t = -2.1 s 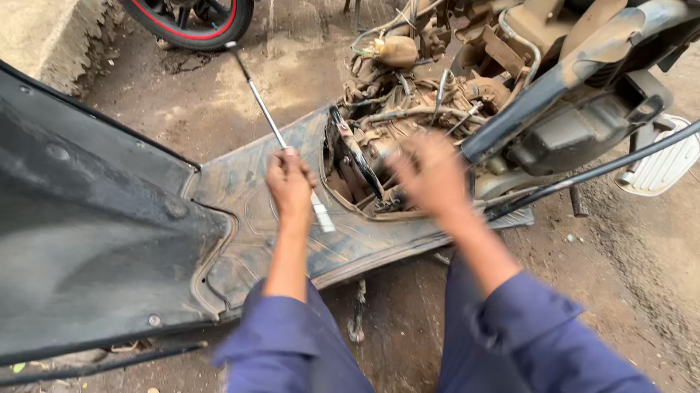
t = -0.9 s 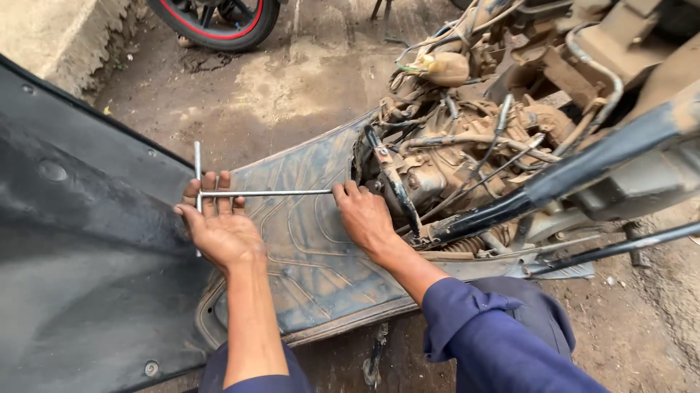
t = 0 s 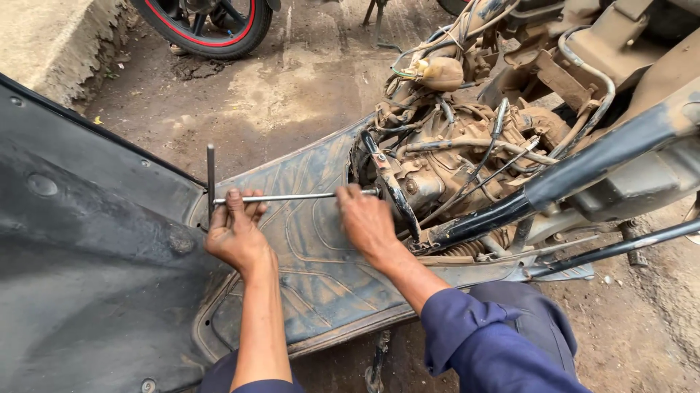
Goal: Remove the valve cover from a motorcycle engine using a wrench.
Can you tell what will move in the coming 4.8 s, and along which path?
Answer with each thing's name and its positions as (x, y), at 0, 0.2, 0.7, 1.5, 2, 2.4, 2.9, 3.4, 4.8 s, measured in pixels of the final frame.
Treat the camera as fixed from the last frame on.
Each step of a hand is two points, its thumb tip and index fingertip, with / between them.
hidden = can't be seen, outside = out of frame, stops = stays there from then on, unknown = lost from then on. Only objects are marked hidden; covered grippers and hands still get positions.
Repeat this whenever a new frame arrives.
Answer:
T-handle socket wrench: (290, 196) (291, 199) (294, 202) (293, 199) (264, 219) (271, 209) (289, 208) (290, 207) (309, 202)
valve cover bolt: hidden hidden hidden hidden (376, 190) (311, 212) (236, 239) (246, 244) (240, 269)
left hand: (232, 190)/(240, 191) (233, 194)/(246, 192) (256, 189)/(260, 186) (270, 192)/(271, 191) (379, 200)/(369, 172) (339, 201)/(347, 195) (260, 231)/(246, 229) (267, 244)/(246, 246) (253, 202)/(273, 204)
right hand: (348, 207)/(345, 195) (331, 204)/(326, 193) (326, 204)/(324, 198) (331, 203)/(325, 197) (310, 215)/(311, 210) (323, 216)/(320, 206) (333, 211)/(324, 202) (332, 208)/(324, 199) (346, 206)/(339, 199)

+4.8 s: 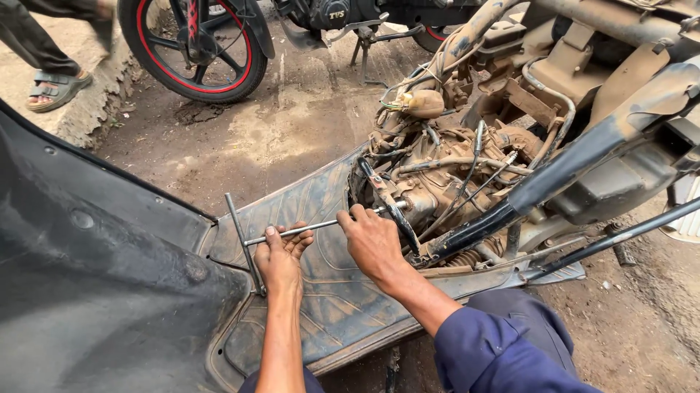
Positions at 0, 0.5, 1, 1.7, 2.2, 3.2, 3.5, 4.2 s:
T-handle socket wrench: (319, 225) (323, 225) (319, 224) (316, 223) (317, 219) (303, 242) (300, 247) (252, 251)
left hand: (267, 229)/(285, 230) (268, 229)/(285, 229) (268, 226)/(285, 226) (267, 226)/(282, 225) (273, 222)/(290, 221) (259, 236)/(276, 243) (262, 241)/(277, 247) (206, 251)/(222, 253)
right hand: (354, 226)/(347, 220) (351, 223)/(345, 217) (348, 221)/(347, 217) (348, 219)/(345, 213) (356, 219)/(348, 212) (403, 168)/(413, 163) (411, 134)/(417, 129) (419, 270)/(416, 237)

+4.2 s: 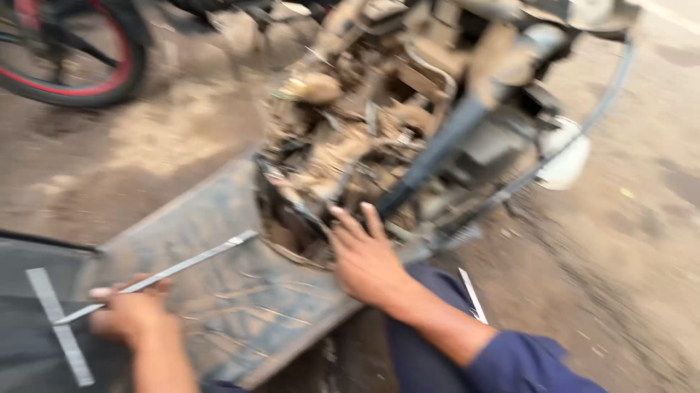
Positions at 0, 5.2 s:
T-handle socket wrench: (159, 277) (176, 315)
left hand: (95, 289)/(118, 287) (415, 111)/(371, 122)

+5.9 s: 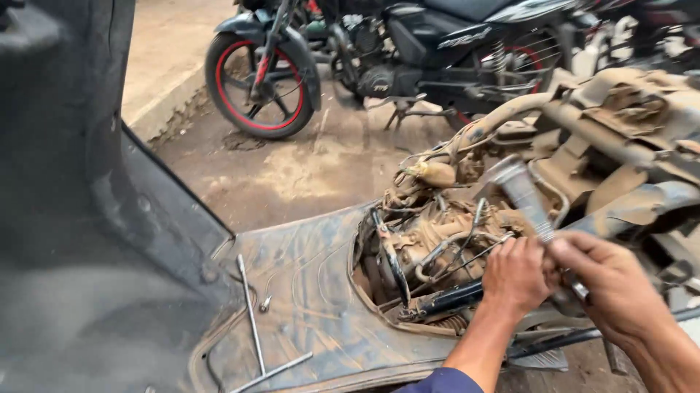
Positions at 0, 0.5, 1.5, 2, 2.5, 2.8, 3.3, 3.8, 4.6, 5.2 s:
silver ring spanner: (538, 224) (492, 237) (494, 235) (477, 237) (483, 228) (479, 230) (483, 228) (487, 239) (481, 241) (482, 240)
left hand: (556, 280)/(540, 248) (545, 295)/(526, 269) (457, 263)/(450, 257) (451, 262)/(443, 254) (450, 265)/(446, 254) (453, 267)/(449, 257) (454, 270)/(451, 257) (443, 262)/(448, 258) (448, 254)/(431, 249) (450, 259)/(429, 242)
right hand: (549, 258)/(550, 272) (489, 230)/(473, 245) (488, 215)/(486, 223) (495, 224)/(491, 226) (492, 210)/(487, 218) (490, 210)/(490, 216) (493, 209)/(487, 214) (497, 220)/(495, 227) (499, 217)/(493, 221) (517, 188)/(493, 221)

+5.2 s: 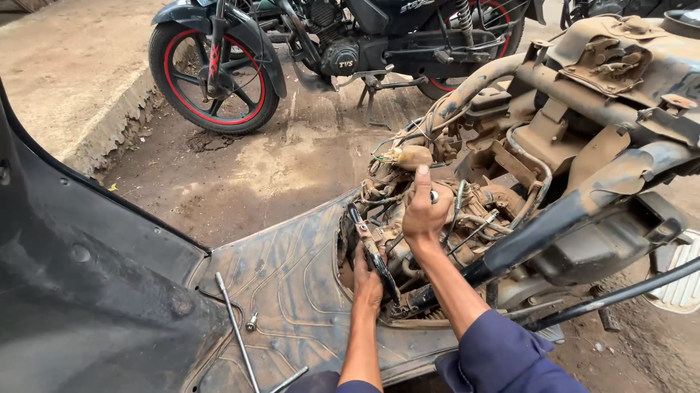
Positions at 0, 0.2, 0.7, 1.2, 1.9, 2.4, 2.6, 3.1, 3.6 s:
silver ring spanner: (410, 227) (410, 226) (407, 225) (406, 223) (374, 213) (387, 202) (418, 241) (432, 273) (390, 201)
left hand: (386, 251)/(362, 240) (387, 256)/(364, 244) (387, 254)/(362, 240) (389, 253)/(363, 241) (395, 264)/(367, 247) (389, 259)/(361, 244) (380, 258)/(362, 242) (388, 257)/(363, 245) (380, 257)/(358, 246)
right hand: (427, 168)/(415, 206) (424, 171)/(413, 206) (419, 169)/(410, 203) (417, 169)/(412, 202) (357, 182)/(366, 186) (381, 196)/(386, 208) (414, 227)/(406, 233) (427, 271)/(418, 260) (384, 205)/(390, 211)

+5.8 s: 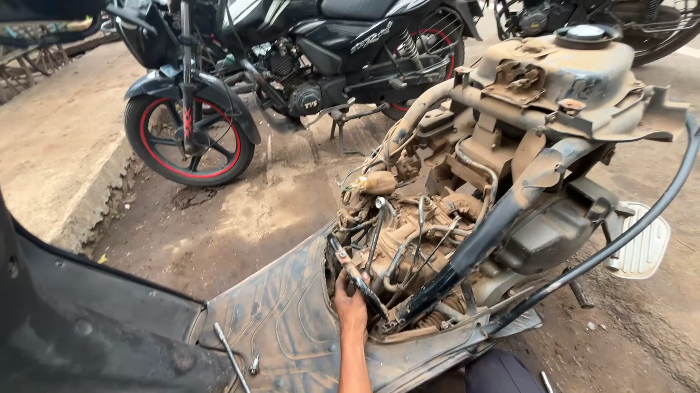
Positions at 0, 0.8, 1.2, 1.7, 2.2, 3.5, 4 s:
silver ring spanner: (374, 238) (374, 234) (375, 233) (375, 232) (371, 230) (393, 309) (353, 218)

